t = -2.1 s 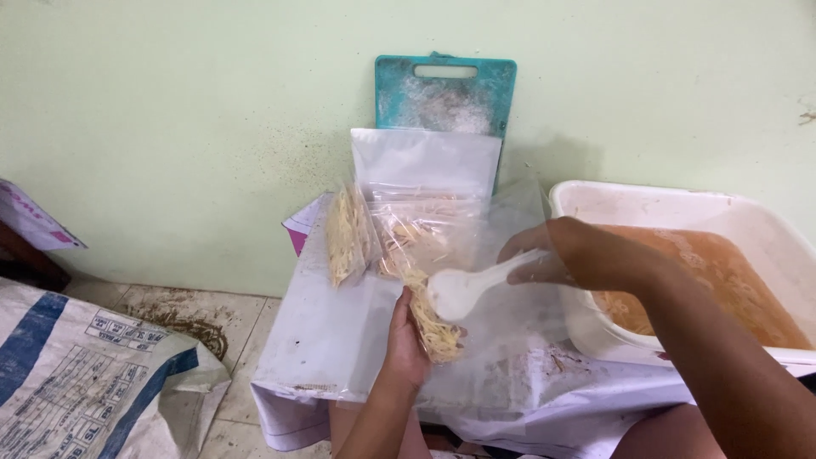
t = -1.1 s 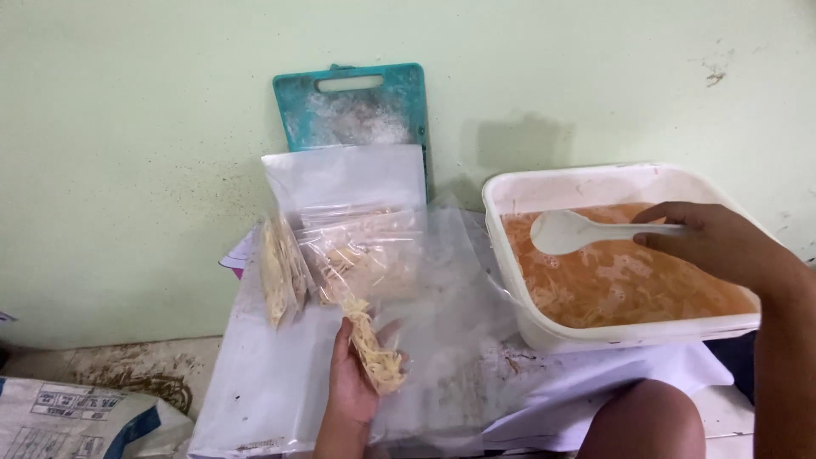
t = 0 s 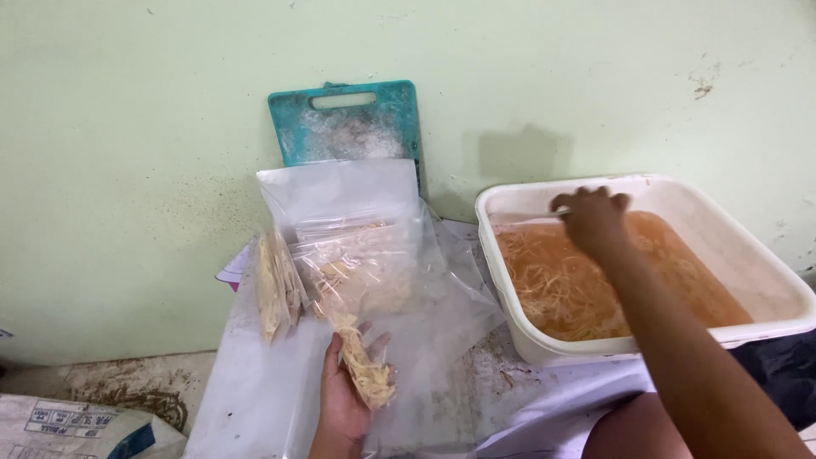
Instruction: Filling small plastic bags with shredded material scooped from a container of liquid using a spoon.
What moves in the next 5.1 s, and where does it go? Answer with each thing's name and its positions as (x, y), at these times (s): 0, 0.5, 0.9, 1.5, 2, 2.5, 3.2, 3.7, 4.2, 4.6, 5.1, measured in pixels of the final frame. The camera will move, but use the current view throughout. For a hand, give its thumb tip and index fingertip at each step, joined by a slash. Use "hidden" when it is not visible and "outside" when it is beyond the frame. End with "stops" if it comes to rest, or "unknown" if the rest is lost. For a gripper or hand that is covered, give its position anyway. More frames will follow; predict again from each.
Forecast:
white plastic spoon: (533, 222) (552, 300) (632, 230) (564, 221) (723, 237) (700, 271) (560, 259) (550, 257) (552, 235) (541, 249) (535, 251)
right hand: (565, 213)/(559, 211) (587, 293)/(570, 289) (695, 236)/(683, 233) (596, 220)/(590, 220) (763, 233)/(766, 236) (722, 254)/(738, 260) (581, 255)/(578, 253) (580, 253)/(581, 253) (587, 238)/(587, 239) (562, 248)/(568, 243) (548, 245)/(567, 226)

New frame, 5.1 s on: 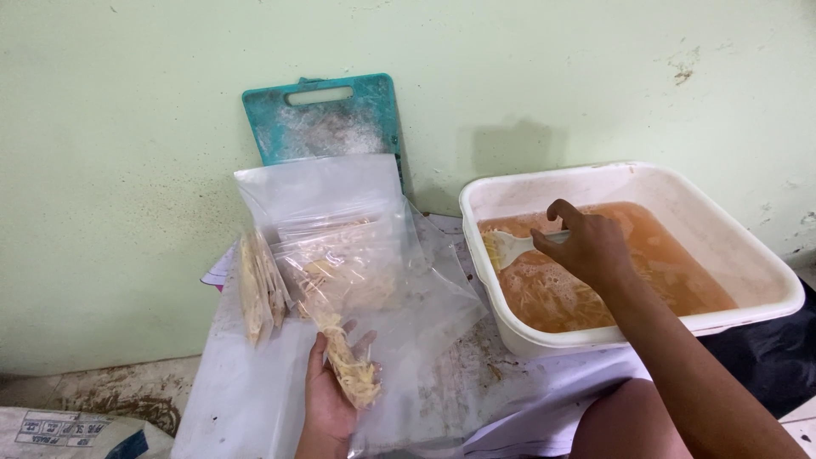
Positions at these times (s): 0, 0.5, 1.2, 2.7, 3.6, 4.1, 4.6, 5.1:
white plastic spoon: (524, 245) (524, 245) (590, 189) (360, 321) (536, 181) (553, 249) (546, 269) (573, 230)
clear plastic bag partly filled with shreds: (372, 349) (373, 350) (376, 347) (357, 354) (358, 359) (362, 355) (365, 353) (370, 353)
left hand: (321, 337)/(351, 323) (320, 338)/(351, 322) (319, 337)/(350, 321) (297, 343)/(342, 324) (299, 344)/(334, 323) (303, 343)/(337, 323) (308, 341)/(342, 324) (312, 341)/(345, 325)
right hand: (536, 238)/(555, 218) (541, 232)/(557, 221) (651, 178)/(655, 187) (390, 289)/(389, 291) (611, 162)/(608, 150) (585, 250)/(586, 242) (577, 275)/(584, 277) (608, 240)/(613, 236)

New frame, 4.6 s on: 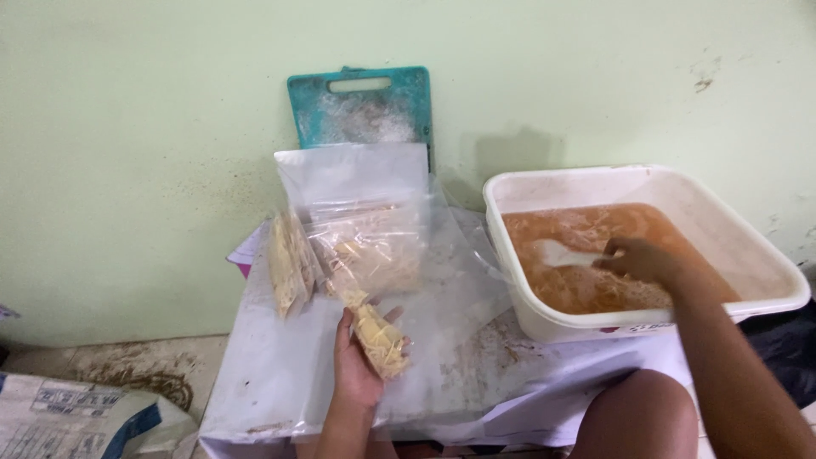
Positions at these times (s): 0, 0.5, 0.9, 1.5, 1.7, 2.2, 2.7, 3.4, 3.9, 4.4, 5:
white plastic spoon: (569, 258) (599, 219) (591, 226) (558, 250) (567, 237) (567, 241) (565, 245) (553, 195) (417, 278) (388, 281) (607, 238)
left hand: (347, 312)/(376, 298) (351, 312)/(380, 300) (354, 312)/(380, 298) (352, 313)/(380, 298) (353, 313)/(381, 299) (353, 312)/(381, 297) (353, 314)/(382, 298) (344, 312)/(370, 298) (336, 314)/(371, 299) (334, 314)/(372, 302) (341, 315)/(358, 300)
right hand: (599, 263)/(605, 266) (632, 229)/(637, 226) (615, 229)/(614, 230) (594, 251)/(588, 251) (608, 243)/(604, 242) (604, 247)/(604, 244) (589, 256)/(592, 253) (609, 207)/(614, 197) (458, 259)/(460, 242) (432, 269)/(443, 263) (657, 247)/(662, 228)

